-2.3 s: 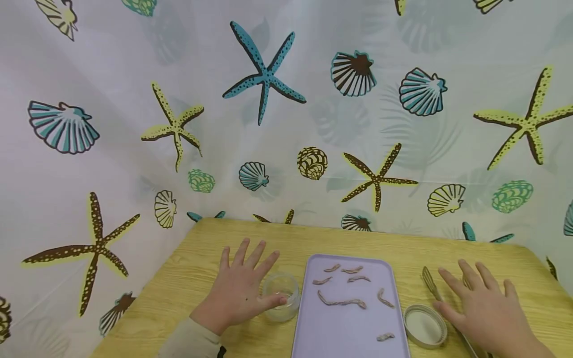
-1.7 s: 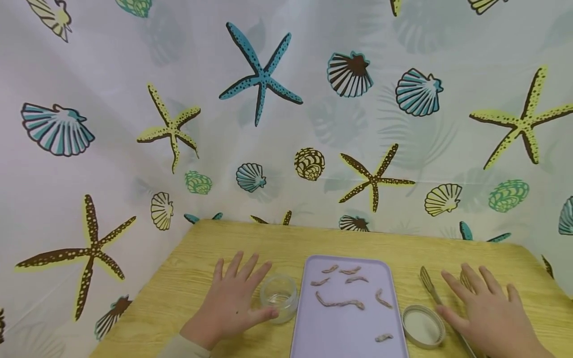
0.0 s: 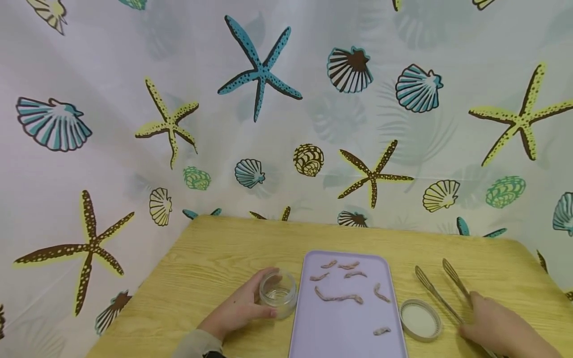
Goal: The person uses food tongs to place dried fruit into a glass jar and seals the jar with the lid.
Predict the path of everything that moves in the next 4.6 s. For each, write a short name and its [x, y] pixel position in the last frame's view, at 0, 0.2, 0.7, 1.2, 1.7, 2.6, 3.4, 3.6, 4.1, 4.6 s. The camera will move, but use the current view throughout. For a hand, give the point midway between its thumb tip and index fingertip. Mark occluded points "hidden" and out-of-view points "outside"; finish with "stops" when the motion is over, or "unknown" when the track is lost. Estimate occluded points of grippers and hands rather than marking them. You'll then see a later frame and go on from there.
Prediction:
metal food tongs: [458, 301] [457, 300] [443, 277] [396, 282] [394, 301] [381, 289] [328, 280] [326, 282] [330, 282] [352, 280]
dried fruit strip with a hooked end: [353, 297] [353, 297] [353, 297] [353, 297] [353, 297] [335, 280] [283, 270] [281, 273] [280, 296] [280, 296]
right hand: [433, 301] [437, 301] [420, 276] [381, 279] [377, 294] [368, 285] [320, 276] [317, 275] [322, 276] [338, 276]

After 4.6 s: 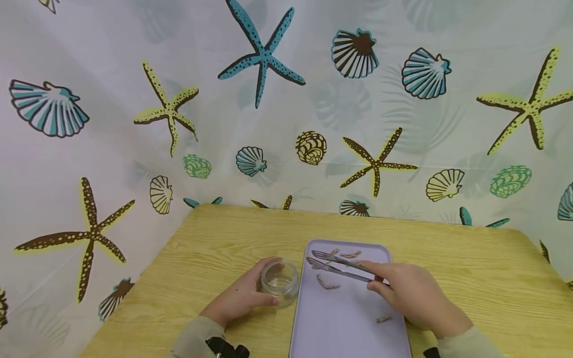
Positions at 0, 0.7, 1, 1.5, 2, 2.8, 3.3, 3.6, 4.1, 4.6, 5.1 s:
metal food tongs: [354, 270] [361, 269] [363, 271] [363, 268] [353, 267] [331, 273] [334, 270] [340, 270] [356, 264] [384, 262] [387, 259]
short curved dried fruit strip: [321, 266] [321, 266] [321, 264] [318, 260] [303, 258] [281, 265] [281, 284] [281, 284] hidden hidden hidden
right hand: [339, 266] [348, 264] [350, 268] [351, 266] [342, 264] [324, 270] [326, 268] [329, 266] [343, 261] [367, 260] [371, 256]

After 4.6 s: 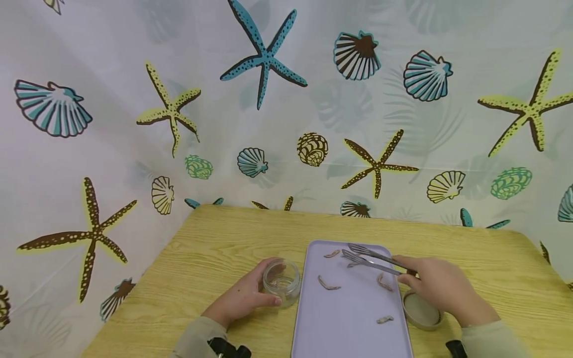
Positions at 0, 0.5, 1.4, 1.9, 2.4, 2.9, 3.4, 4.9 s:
metal food tongs: [385, 263] [388, 260] [385, 259] [376, 261] [364, 260] [344, 268] [332, 274] [361, 265]
wavy dried fruit strip: [352, 257] [352, 257] [346, 251] [333, 251] [319, 248] [295, 258] [283, 266] hidden
right hand: [368, 261] [372, 257] [369, 256] [362, 258] [354, 259] [336, 264] [327, 270] [348, 261]

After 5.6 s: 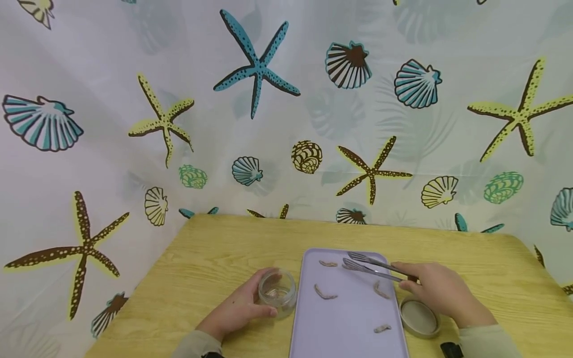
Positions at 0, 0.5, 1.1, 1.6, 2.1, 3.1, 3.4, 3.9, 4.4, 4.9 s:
metal food tongs: [384, 270] [386, 272] [388, 268] [377, 267] [359, 272] [325, 289] [325, 290] [342, 278] [356, 269] [368, 272]
arched dried fruit strip: [353, 267] [351, 265] [350, 257] [337, 256] [315, 261] [279, 277] [277, 293] hidden hidden hidden
right hand: [368, 266] [370, 269] [371, 265] [362, 264] [347, 270] [319, 284] [318, 284] [332, 274] [342, 267] [353, 269]

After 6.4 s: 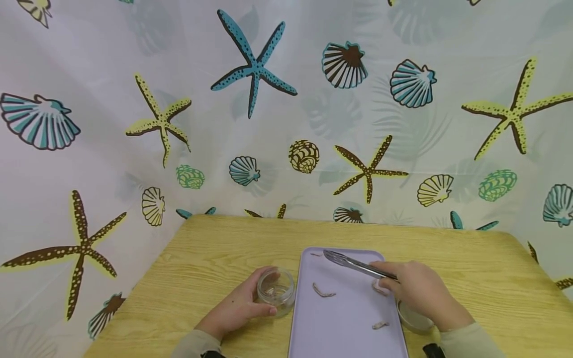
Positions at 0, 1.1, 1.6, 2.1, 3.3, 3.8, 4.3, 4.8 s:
metal food tongs: [366, 268] [334, 286] [341, 282] [352, 283] [362, 290] [359, 282] [344, 280] [324, 285]
small tapered dried fruit strip: [319, 256] [284, 280] [277, 293] hidden hidden hidden hidden hidden
V-shaped dried fruit strip: [321, 293] [321, 293] [321, 293] [321, 293] [321, 289] [320, 279] [304, 277] [280, 279]
right hand: [349, 265] [326, 281] [332, 277] [342, 276] [348, 284] [347, 276] [335, 276] [321, 280]

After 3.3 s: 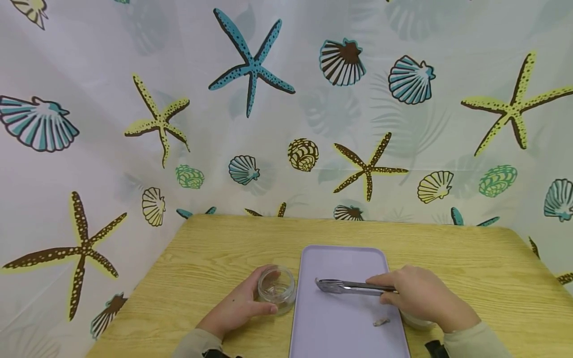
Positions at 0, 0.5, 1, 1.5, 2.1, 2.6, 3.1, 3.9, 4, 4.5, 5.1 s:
metal food tongs: [363, 287] [359, 279] [344, 278] [324, 283] [329, 281] [359, 275] [396, 281] [415, 290] [415, 289] [413, 288] [408, 288]
V-shaped dried fruit strip: [321, 287] [320, 278] [305, 275] [281, 278] [278, 288] hidden hidden hidden hidden hidden hidden
right hand: [349, 281] [347, 274] [335, 273] [321, 278] [322, 275] [349, 272] [380, 276] [398, 286] [398, 286] [395, 285] [391, 283]

